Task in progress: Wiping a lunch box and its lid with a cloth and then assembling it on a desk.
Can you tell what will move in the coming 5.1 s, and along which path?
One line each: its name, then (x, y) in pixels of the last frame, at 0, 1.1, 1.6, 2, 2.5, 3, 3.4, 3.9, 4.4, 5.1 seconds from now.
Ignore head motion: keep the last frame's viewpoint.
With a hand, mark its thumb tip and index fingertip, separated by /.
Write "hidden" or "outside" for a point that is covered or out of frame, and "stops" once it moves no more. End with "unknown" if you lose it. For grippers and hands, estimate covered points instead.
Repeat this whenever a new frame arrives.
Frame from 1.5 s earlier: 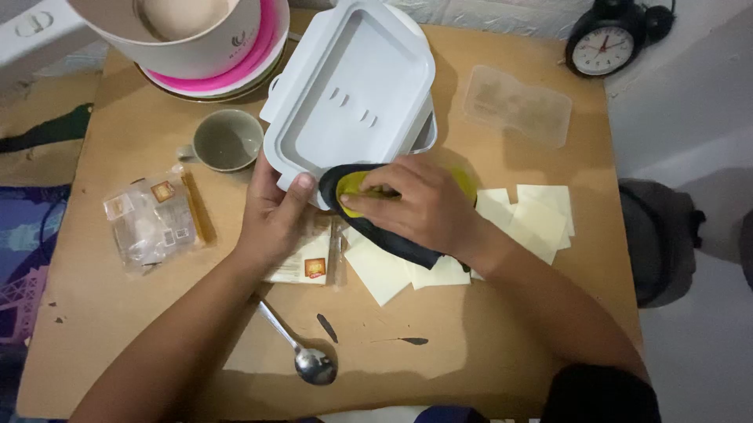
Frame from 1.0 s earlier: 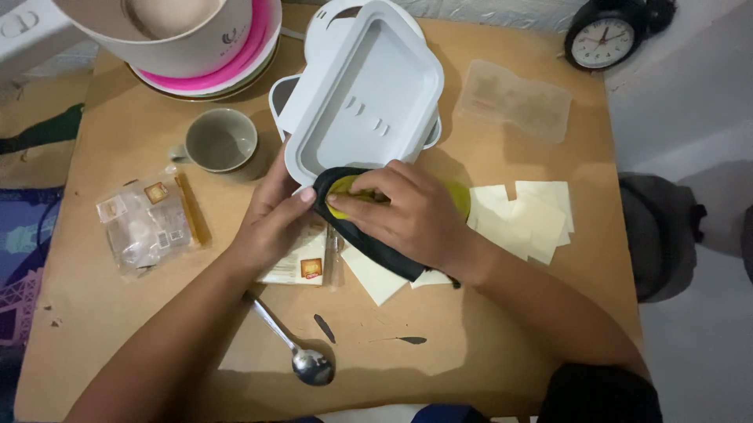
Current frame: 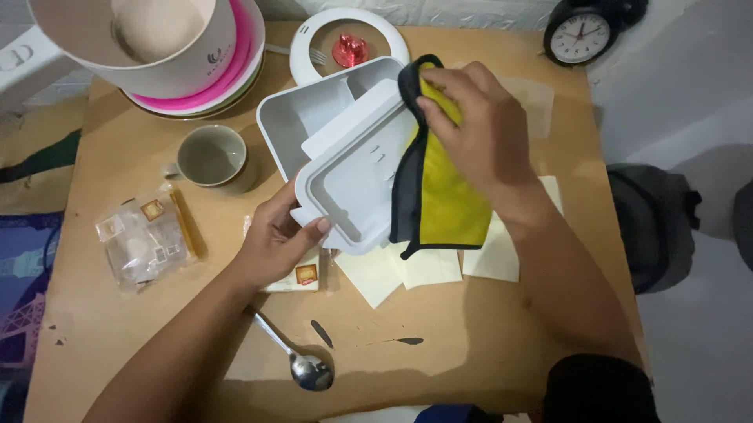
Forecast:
white lunch box lid: (367, 165) (369, 134) (403, 149) (386, 168) (352, 134) (326, 103) (333, 97) (401, 128) (370, 142) (323, 98)
yellow and black cloth: (438, 182) (383, 267) (401, 223) (461, 176) (450, 188) (421, 216) (359, 261) (384, 238) (434, 176) (360, 210)
left hand: (330, 223)/(325, 168) (322, 225)/(312, 165) (340, 245)/(338, 189) (334, 239)/(331, 180) (299, 205)/(291, 158) (286, 192)/(274, 145) (297, 193)/(281, 144) (343, 240)/(343, 184) (324, 227)/(320, 171) (280, 191)/(272, 141)
right hand: (422, 101)/(429, 73) (339, 237)/(332, 214) (369, 170)/(354, 155) (442, 102)/(447, 68) (445, 112)/(456, 80) (389, 169)/(370, 143) (328, 230)/(314, 191) (364, 175)/(352, 132) (447, 95)/(451, 58) (351, 213)/(333, 185)

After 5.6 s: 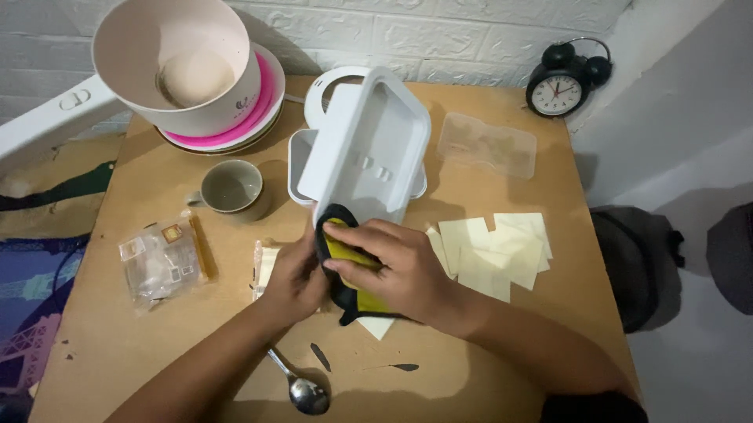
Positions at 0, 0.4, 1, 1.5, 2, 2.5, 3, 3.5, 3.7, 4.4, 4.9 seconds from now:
white lunch box lid: (371, 159) (391, 173) (395, 199) (389, 204) (386, 213) (367, 214) (344, 162) (345, 156) (342, 155) (401, 172) (393, 216)
yellow and black cloth: (355, 270) (383, 294) (449, 202) (444, 216) (447, 226) (439, 227) (413, 249) (380, 275) (363, 288) (351, 292) (420, 176)
left hand: (326, 259)/(324, 209) (343, 280)/(357, 264) (357, 280)/(367, 240) (343, 252)/(348, 206) (347, 250)/(352, 208) (338, 249)/(345, 243) (313, 229)/(319, 219) (334, 246)/(336, 224) (336, 251)/(338, 222) (352, 287)/(363, 260) (357, 279)/(370, 247)
right hand: (333, 270)/(328, 226) (345, 259)/(343, 218) (443, 143)/(450, 106) (439, 151)/(449, 126) (439, 160)/(451, 139) (439, 169)/(456, 127) (397, 211)/(385, 173) (353, 244)/(341, 214) (347, 242)/(335, 213) (351, 238)/(352, 201) (475, 116)/(487, 91)

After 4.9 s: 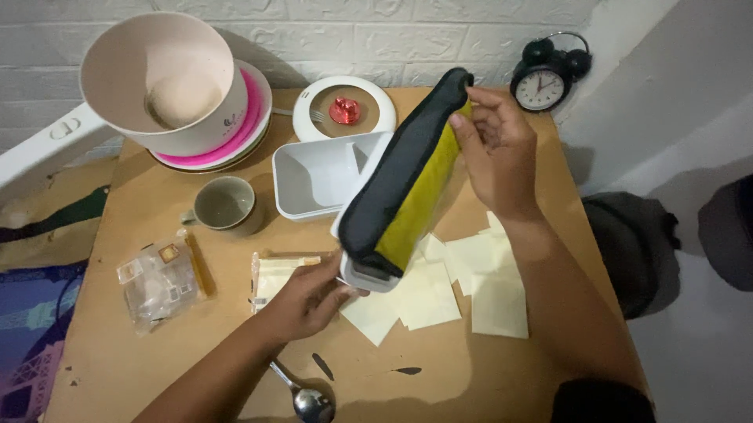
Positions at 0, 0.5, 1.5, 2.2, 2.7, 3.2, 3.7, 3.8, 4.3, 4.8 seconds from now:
white lunch box lid: (382, 223) (332, 164) (385, 205) (396, 246) (384, 245) (392, 230) (403, 222) stops
yellow and black cloth: (406, 182) (396, 231) (491, 100) (434, 191) (452, 201) (504, 209) (454, 255) (465, 255) (520, 244) (454, 263)
left hand: (350, 287)/(362, 254) (309, 248)/(322, 230) (341, 270)/(356, 238) (363, 266)/(363, 227) (358, 258)/(359, 222) (357, 253)/(354, 219) (361, 257)/(357, 224) stops
right hand: (456, 120)/(466, 95) (403, 182)/(391, 167) (503, 82)/(501, 67) (403, 250)/(391, 231) (397, 248)/(382, 226) (433, 224)/(448, 223) (386, 290)/(375, 270) (400, 286)/(394, 270) (446, 241)/(456, 243) (389, 299)/(372, 275)

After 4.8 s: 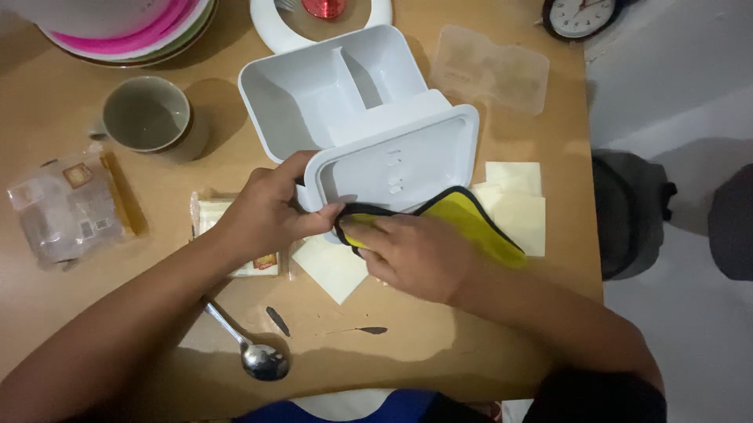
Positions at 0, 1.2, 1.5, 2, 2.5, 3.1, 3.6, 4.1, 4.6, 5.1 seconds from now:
white lunch box lid: (392, 168) (386, 172) (382, 176) (393, 180) (400, 179) (415, 209) (420, 210) stops
yellow and black cloth: (445, 226) (451, 196) (487, 180) (424, 175) (493, 168) (483, 197) (452, 225) (442, 228) (440, 234) (447, 235)
left hand: (341, 211)/(334, 164) (339, 206)/(334, 161) (337, 208)/(336, 162) (341, 227)/(338, 166) (346, 235)/(344, 177) (328, 230)/(366, 204) (330, 237)/(350, 226) (336, 260)/(343, 231) (333, 255)/(322, 214) (334, 249)/(322, 217)
right hand: (364, 259)/(346, 229) (444, 185)/(452, 183) (432, 160)/(440, 142) (424, 191)/(431, 170) (511, 93)/(521, 66) (497, 131)/(500, 121) (400, 195)/(386, 176) (377, 231)/(362, 192) (359, 289)/(344, 229) (373, 303)/(362, 271)

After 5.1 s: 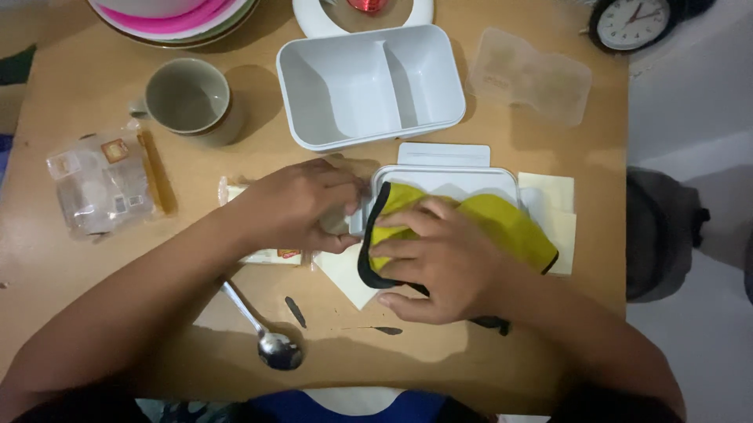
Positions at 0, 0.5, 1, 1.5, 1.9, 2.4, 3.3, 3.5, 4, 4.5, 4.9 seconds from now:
white lunch box lid: (444, 211) (444, 212) (446, 211) (445, 211) (440, 218) (433, 216) (478, 247) (412, 79) (373, 104) (390, 89) (380, 86)
yellow and black cloth: (465, 241) (505, 242) (471, 286) (507, 241) (473, 235) (504, 227) (527, 251) (479, 247) stops
left hand: (352, 243)/(344, 210) (356, 242)/(350, 212) (355, 243)/(346, 216) (353, 243)/(341, 214) (349, 245)/(335, 216) (341, 240)/(356, 192) (425, 286)/(462, 187) (387, 228)/(421, 147) (340, 173)/(352, 111) (294, 164)/outside (295, 163)/(287, 35)
right hand: (387, 300)/(378, 268) (483, 183)/(482, 161) (457, 282)/(434, 268) (494, 167)/(501, 157) (413, 260)/(394, 239) (487, 159)/(504, 151) (505, 141)/(506, 154) (494, 168)/(508, 124) (448, 168)/(490, 95) (449, 157)/(501, 66) (448, 135)/(478, 49)

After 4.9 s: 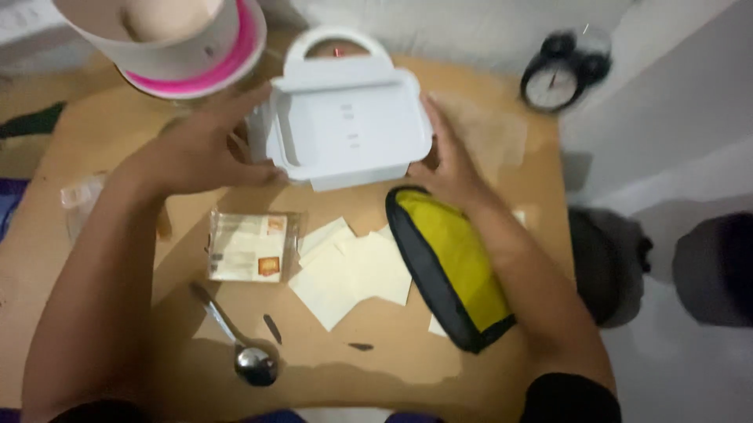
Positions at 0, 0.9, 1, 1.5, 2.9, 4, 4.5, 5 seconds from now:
white lunch box lid: (346, 125) (343, 128) (343, 129) (342, 130) (354, 138) (358, 147) (350, 143) (352, 145)
left hand: (274, 181)/(272, 87) (271, 178)/(265, 103) (274, 182)/(264, 107) (275, 184)/(268, 116) (342, 204)/(317, 90) (349, 199)/(332, 93) stops
right hand: (408, 165)/(424, 97) (414, 165)/(415, 108) (414, 167)/(413, 106) (412, 166)/(412, 107) (424, 171)/(400, 120) (413, 158)/(400, 120) stops

